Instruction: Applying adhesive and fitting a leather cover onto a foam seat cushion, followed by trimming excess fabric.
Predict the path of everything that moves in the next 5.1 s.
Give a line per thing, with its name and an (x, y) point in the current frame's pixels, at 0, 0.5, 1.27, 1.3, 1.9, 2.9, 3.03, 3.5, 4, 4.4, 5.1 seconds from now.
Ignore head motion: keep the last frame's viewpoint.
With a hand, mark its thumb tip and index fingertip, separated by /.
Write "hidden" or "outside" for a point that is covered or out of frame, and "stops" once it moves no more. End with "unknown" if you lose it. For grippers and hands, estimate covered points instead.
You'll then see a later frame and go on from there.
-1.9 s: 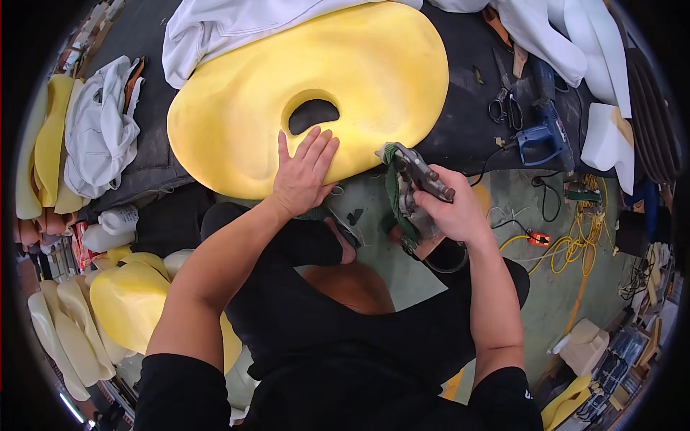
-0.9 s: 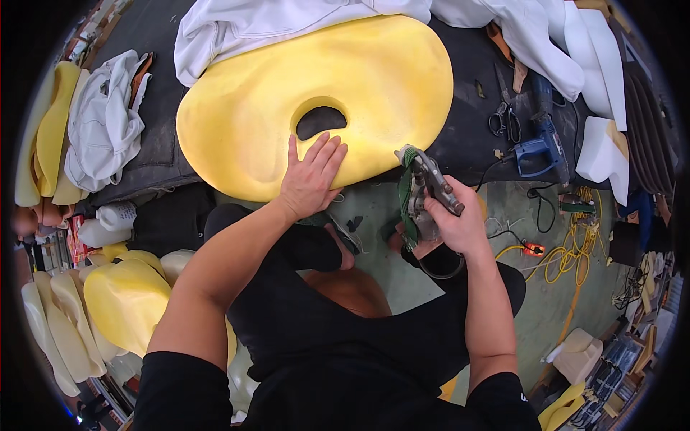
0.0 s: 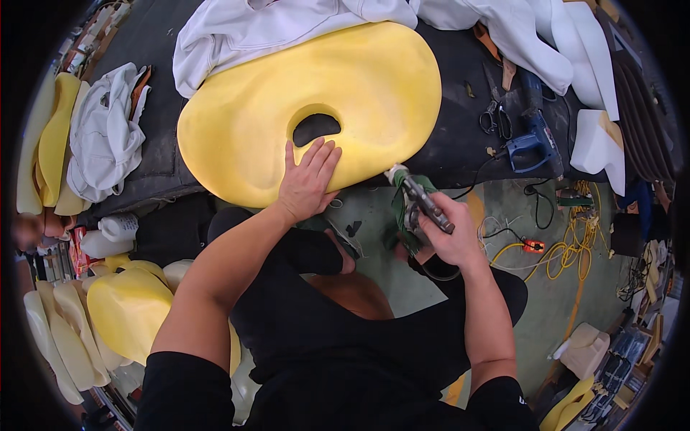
yellow foam seat cushion: (313, 100) (313, 100) (328, 99) (329, 98) (330, 99) (346, 99) stops
adhesive spray gun with green wrap: (416, 207) (432, 209) (423, 197) (426, 197) (423, 199) (434, 186) (438, 188) (422, 201) (411, 207) (392, 213) (408, 202)
right hand: (425, 216)/(427, 209) (435, 224)/(437, 217) (429, 208)/(434, 203) (432, 208)/(436, 203) (427, 209)/(430, 203) (435, 195)/(439, 190) (436, 199)/(441, 192) (424, 209)/(429, 205) (410, 214)/(416, 208) (397, 224)/(402, 217) (408, 213)/(413, 206)

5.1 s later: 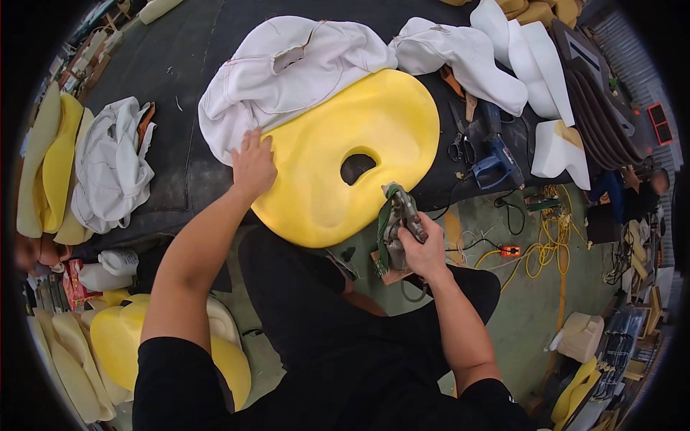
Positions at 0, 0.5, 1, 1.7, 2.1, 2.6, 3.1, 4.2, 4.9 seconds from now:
adhesive spray gun with green wrap: (400, 221) (390, 222) (393, 218) (403, 219) (398, 210) (411, 208) (389, 207) (381, 226) (398, 223)
left hand: (269, 153)/(264, 139) (284, 148)/(281, 125) (290, 141)/(288, 122) (282, 124)/(299, 109) (284, 124)/(305, 104) stops
right hand: (401, 229)/(403, 224) (394, 233)/(396, 229) (397, 228)/(400, 226) (403, 229)/(406, 227) (401, 219)/(404, 217) (410, 218)/(412, 215) (391, 217)/(394, 214) (390, 240)/(391, 233) (409, 232)/(407, 227)

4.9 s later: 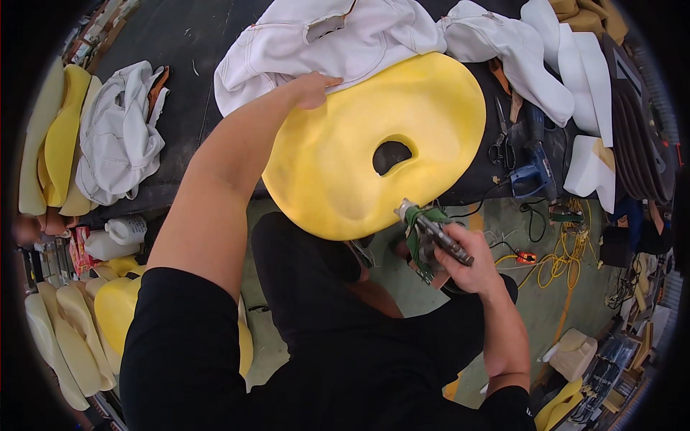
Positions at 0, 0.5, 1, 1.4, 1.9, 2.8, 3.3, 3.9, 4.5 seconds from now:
adhesive spray gun with green wrap: (430, 237) (444, 227) (443, 216) (439, 213) (441, 211) (446, 212) (431, 212) (420, 224) (416, 248)
right hand: (440, 249)/(439, 243) (450, 242)/(452, 234) (444, 230)/(449, 224) (440, 228)/(445, 224) (444, 223)/(446, 215) (446, 224)/(450, 220) (437, 225)/(437, 217) (425, 239)/(425, 231) (425, 266)/(425, 256)

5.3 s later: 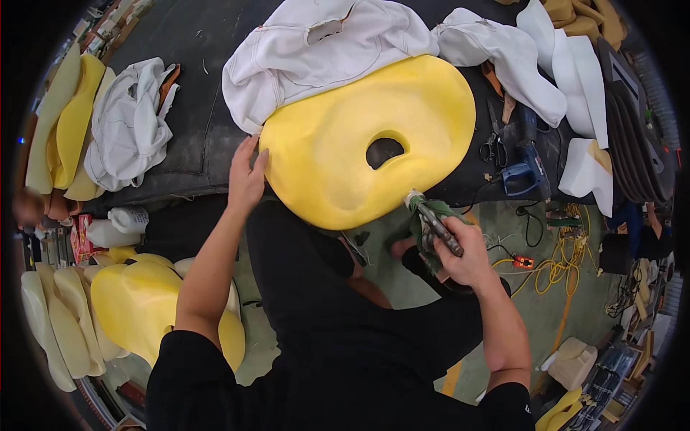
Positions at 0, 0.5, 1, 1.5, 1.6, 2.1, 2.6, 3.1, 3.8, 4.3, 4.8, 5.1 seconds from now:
yellow foam seat cushion: (369, 131) (369, 133) (370, 134) (369, 134) (369, 134) (371, 134) (378, 140) (379, 158) (371, 165) stops
adhesive spray gun with green wrap: (431, 228) (426, 247) (425, 246) (413, 246) (407, 250) (408, 251) (414, 240) (417, 224) (392, 207) (391, 201) (380, 203) (373, 203)
white leather seat cover: (323, 50) (323, 50) (323, 50) (323, 50) (323, 50) (323, 50) (323, 50) (322, 78) stops
right hand: (437, 242)/(439, 234) (434, 261)/(435, 252) (434, 256)/(434, 249) (421, 255)/(420, 248) (417, 258)/(416, 250) (417, 259)/(415, 251) (419, 250)/(415, 238) (427, 239)/(426, 229) (402, 219)/(403, 211) (401, 213)/(401, 203) (393, 212)/(394, 208) (386, 214)/(388, 209)

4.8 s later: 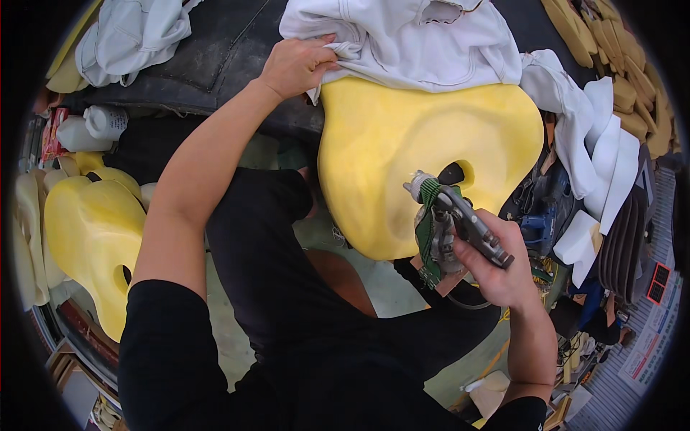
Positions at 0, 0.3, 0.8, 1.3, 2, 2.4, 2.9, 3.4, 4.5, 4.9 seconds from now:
adhesive spray gun with green wrap: (447, 224) (442, 222) (446, 215) (445, 215) (460, 232) (454, 236) (468, 243) (467, 254) (448, 236) (447, 232)
right hand: (460, 242)/(461, 237) (454, 243)/(457, 237) (453, 236)/(456, 228) (453, 235)/(456, 226) (464, 251)/(468, 245) (461, 258)/(464, 249) (473, 262)/(476, 255) (473, 271)/(478, 263) (457, 256)/(458, 246) (456, 252)/(456, 243)

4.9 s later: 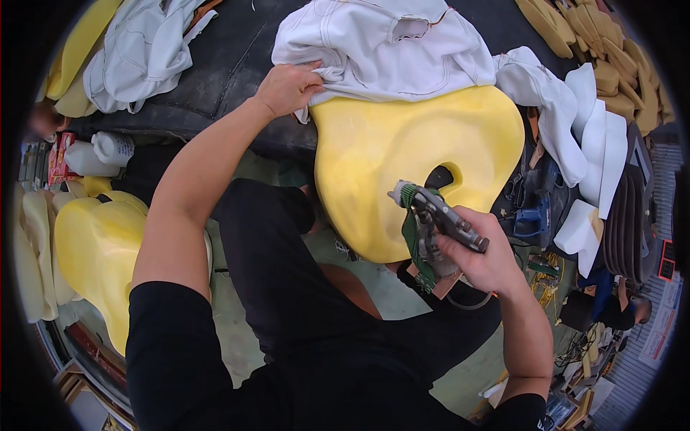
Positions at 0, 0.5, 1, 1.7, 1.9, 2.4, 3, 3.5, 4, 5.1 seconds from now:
yellow foam seat cushion: (413, 165) (413, 165) (413, 165) (426, 161) (435, 156) (424, 153) (419, 155) stops
adhesive spray gun with green wrap: (431, 225) (442, 222) (454, 228) (506, 216) (539, 197) (541, 175) (526, 169) (524, 179) (529, 181) (528, 167)
white leather seat cover: (384, 53) (384, 52) (385, 52) (393, 47) (402, 42) (378, 49) (363, 55) stops
left hand: (319, 90)/(317, 87) (316, 89)/(315, 87) (316, 89)/(314, 88) (311, 95)/(300, 90) (449, 80)/(463, 68) (447, 55)/(469, 56) (443, 56)/(449, 49) (439, 56)/(442, 53) (436, 54)/(446, 55) (439, 58)/(445, 58)
right hand: (442, 243)/(441, 235) (450, 239)/(450, 229) (460, 242)/(461, 237) (506, 229)/(505, 217) (540, 209)/(539, 201) (546, 185)/(544, 180) (531, 184)/(532, 177) (528, 191)/(530, 185) (534, 192)/(535, 188) (534, 179)/(535, 175)

